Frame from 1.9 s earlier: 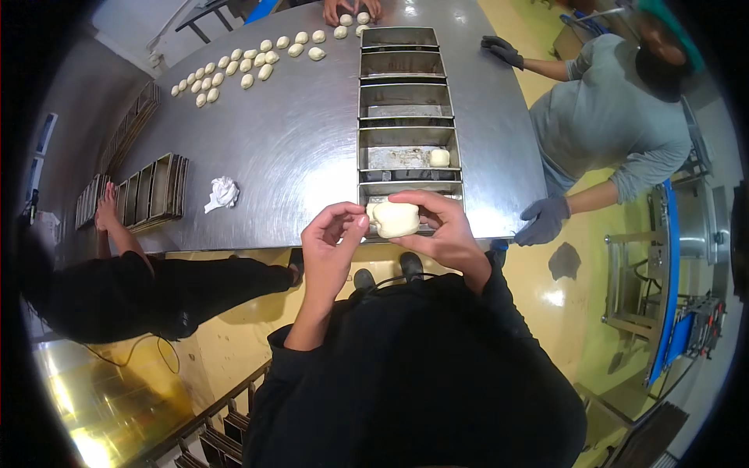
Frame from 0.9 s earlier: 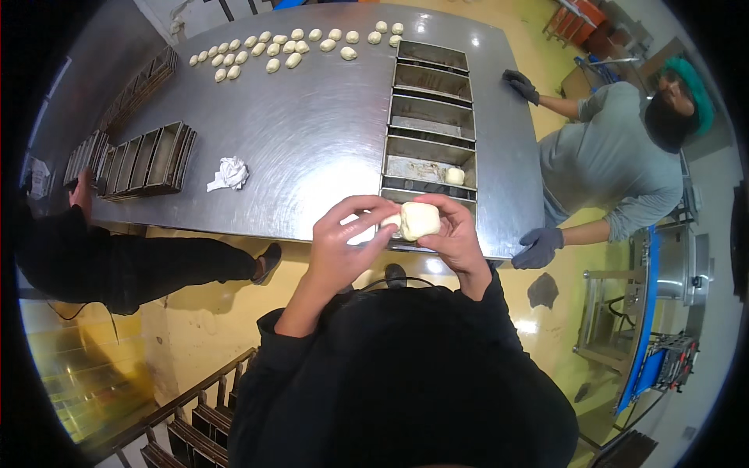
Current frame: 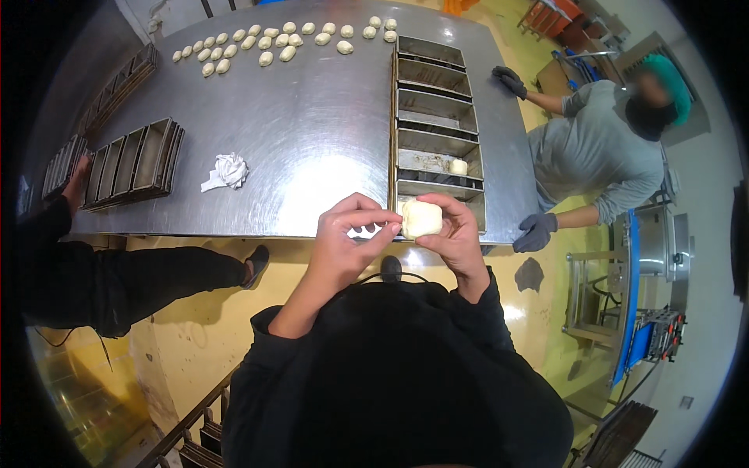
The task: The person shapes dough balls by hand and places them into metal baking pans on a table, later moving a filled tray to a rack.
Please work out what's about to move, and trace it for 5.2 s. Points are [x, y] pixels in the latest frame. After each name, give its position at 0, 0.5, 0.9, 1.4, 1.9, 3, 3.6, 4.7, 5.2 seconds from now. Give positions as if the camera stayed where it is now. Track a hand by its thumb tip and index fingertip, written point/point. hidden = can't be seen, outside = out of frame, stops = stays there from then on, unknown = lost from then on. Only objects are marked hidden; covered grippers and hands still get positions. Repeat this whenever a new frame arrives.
pale dough ball: [421, 219] [423, 222] [425, 224] [426, 225] [437, 222] [416, 222] [415, 222] [414, 224] [429, 219]
left hand: [392, 229]/[399, 217] [399, 238]/[406, 228] [393, 221]/[393, 208] [411, 232]/[406, 225] [417, 240]/[428, 215] [389, 235]/[394, 206] [374, 218]/[371, 207] [388, 240]/[396, 226] [410, 228]/[403, 217]
right hand: [415, 242]/[418, 197] [415, 244]/[417, 202] [421, 245]/[422, 205] [421, 248]/[422, 205] [431, 243]/[427, 201] [412, 244]/[409, 204] [407, 242]/[409, 203] [407, 243]/[403, 204] [421, 237]/[420, 200]

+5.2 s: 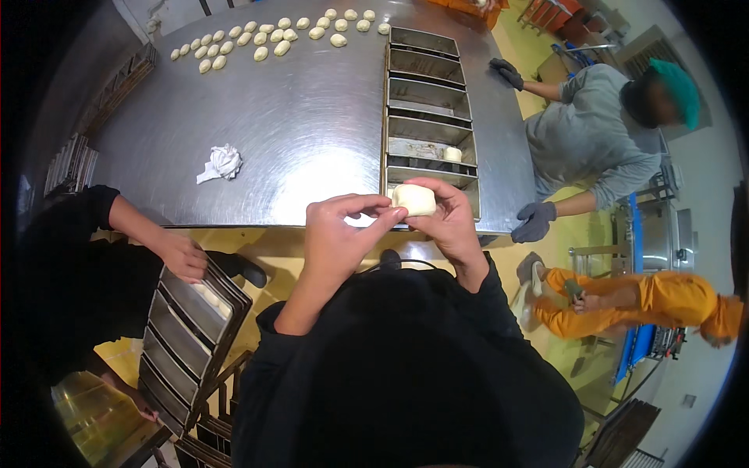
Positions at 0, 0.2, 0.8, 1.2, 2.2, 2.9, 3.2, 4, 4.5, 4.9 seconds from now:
pale dough ball: [413, 200] [421, 196] [432, 168] [433, 145] [423, 147] [422, 152] [429, 159] [435, 153] stops
left hand: [393, 209]/[387, 199] [402, 203]/[396, 199] [426, 169]/[421, 161] [426, 143]/[424, 140] [416, 153]/[418, 141] [405, 151]/[404, 152] [419, 167]/[414, 156] [412, 167]/[404, 156] [410, 162]/[408, 158] [359, 142]/[358, 140]
right hand: [406, 219]/[405, 182] [415, 216]/[413, 179] [434, 183]/[429, 154] [434, 157]/[437, 128] [426, 157]/[427, 142] [441, 160]/[444, 152] [442, 161]/[445, 159] [493, 198]/[494, 193] [500, 215]/[500, 210] [483, 180]/[482, 173]

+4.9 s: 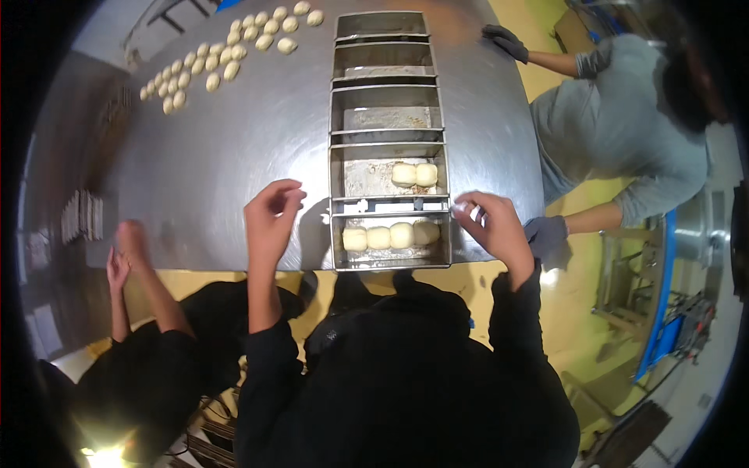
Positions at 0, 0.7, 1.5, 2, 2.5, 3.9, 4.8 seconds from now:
pale dough ball: [232, 70] [232, 70] [232, 70] [233, 65] [198, 171] [192, 336] [216, 322]
left hand: [300, 191]/[301, 186] [258, 247]/[258, 238] [232, 247]/[227, 240] [231, 248]/[227, 243] [225, 194]/[223, 175] [210, 331]/[218, 319] [229, 316]/[238, 304]
right hand: [462, 213]/[461, 203] [413, 175]/[404, 169] [248, 85]/[261, 62] [241, 69]/[252, 54] [214, 169]/[220, 156] [226, 339]/[208, 325] [232, 320]/[234, 307]

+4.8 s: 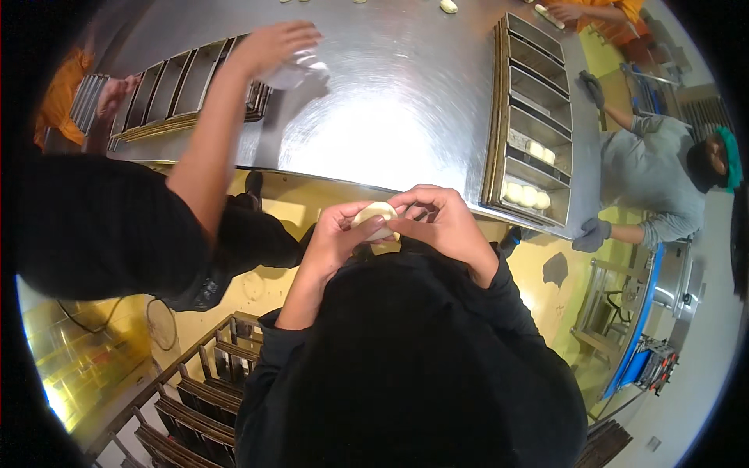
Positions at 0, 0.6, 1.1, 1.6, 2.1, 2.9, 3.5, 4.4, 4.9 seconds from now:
pale dough ball: [376, 219] [391, 209] [395, 205] [402, 203] [404, 201] [433, 182] [427, 180] [413, 184] [381, 187]
left hand: [381, 219]/[389, 209] [397, 202]/[403, 202] [398, 196]/[407, 198] [410, 195]/[412, 198] [413, 195]/[416, 199] [405, 188]/[397, 160] [406, 201]/[411, 186] [397, 199]/[391, 187] [363, 204]/[366, 190]
right hand: [392, 223]/[392, 209] [409, 205]/[408, 193] [425, 209]/[417, 189] [431, 200]/[429, 190] [430, 199]/[426, 198] [432, 198]/[430, 168] [425, 198]/[422, 160] [405, 201]/[405, 170] [372, 205]/[370, 175]

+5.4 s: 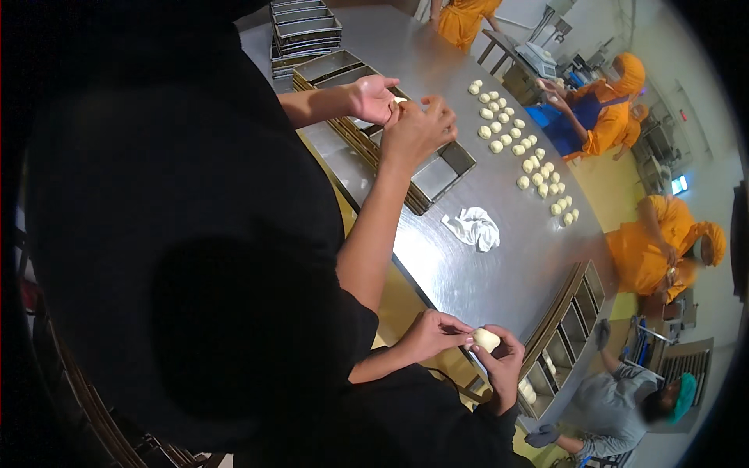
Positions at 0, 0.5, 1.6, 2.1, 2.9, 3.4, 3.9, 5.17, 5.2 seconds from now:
pale dough ball: [485, 340] [487, 342] [490, 355] [492, 355] [494, 369] [535, 392] [562, 386] [536, 352] [536, 352]
left hand: [468, 340]/[472, 328] [467, 325]/[470, 318] [483, 340]/[483, 330] [482, 347]/[480, 342] [485, 382]/[513, 349] [526, 394]/[537, 379] [553, 387]/[553, 377] [532, 343]/[530, 342] [532, 344]/[530, 342]
right hand: [473, 346]/[483, 329] [479, 350]/[492, 330] [483, 361]/[495, 341] [485, 361]/[496, 342] [491, 372]/[498, 355] [527, 405]/[540, 382] [563, 391]/[558, 381] [573, 377]/[575, 369] [571, 378]/[572, 371]

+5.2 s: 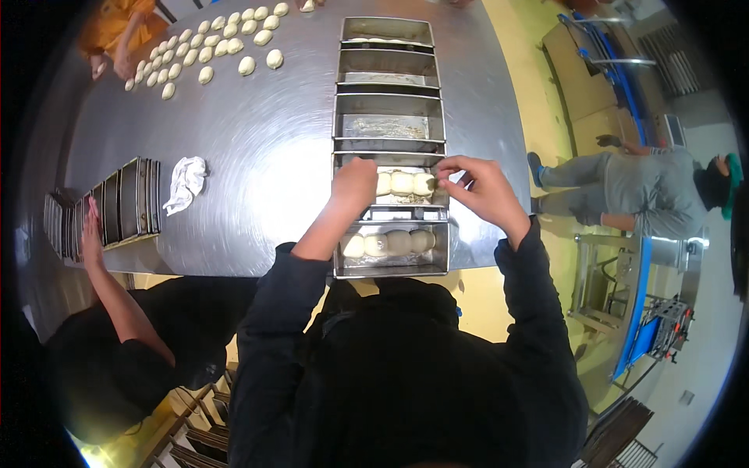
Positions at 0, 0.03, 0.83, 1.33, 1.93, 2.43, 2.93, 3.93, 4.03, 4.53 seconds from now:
pale dough ball: [247, 66] [247, 66] [247, 66] [247, 66] [247, 66] [247, 66] [247, 66] [253, 61] [249, 79] [237, 253]
left hand: [366, 180]/[366, 179] [367, 181]/[366, 179] [379, 182]/[367, 173] [378, 187]/[365, 174] [368, 179]/[363, 176] [357, 180]/[358, 172] [283, 201]/[282, 192] [231, 247]/[230, 243] [229, 248]/[229, 243] [244, 244]/[253, 227]
right hand: [445, 183]/[442, 167] [445, 186]/[442, 172] [457, 226]/[456, 211] [458, 226]/[458, 207] [462, 224]/[461, 207] [467, 216]/[466, 201] [444, 201]/[444, 185] [250, 69]/[260, 58] [249, 68]/[255, 61] [244, 263]/[219, 225]

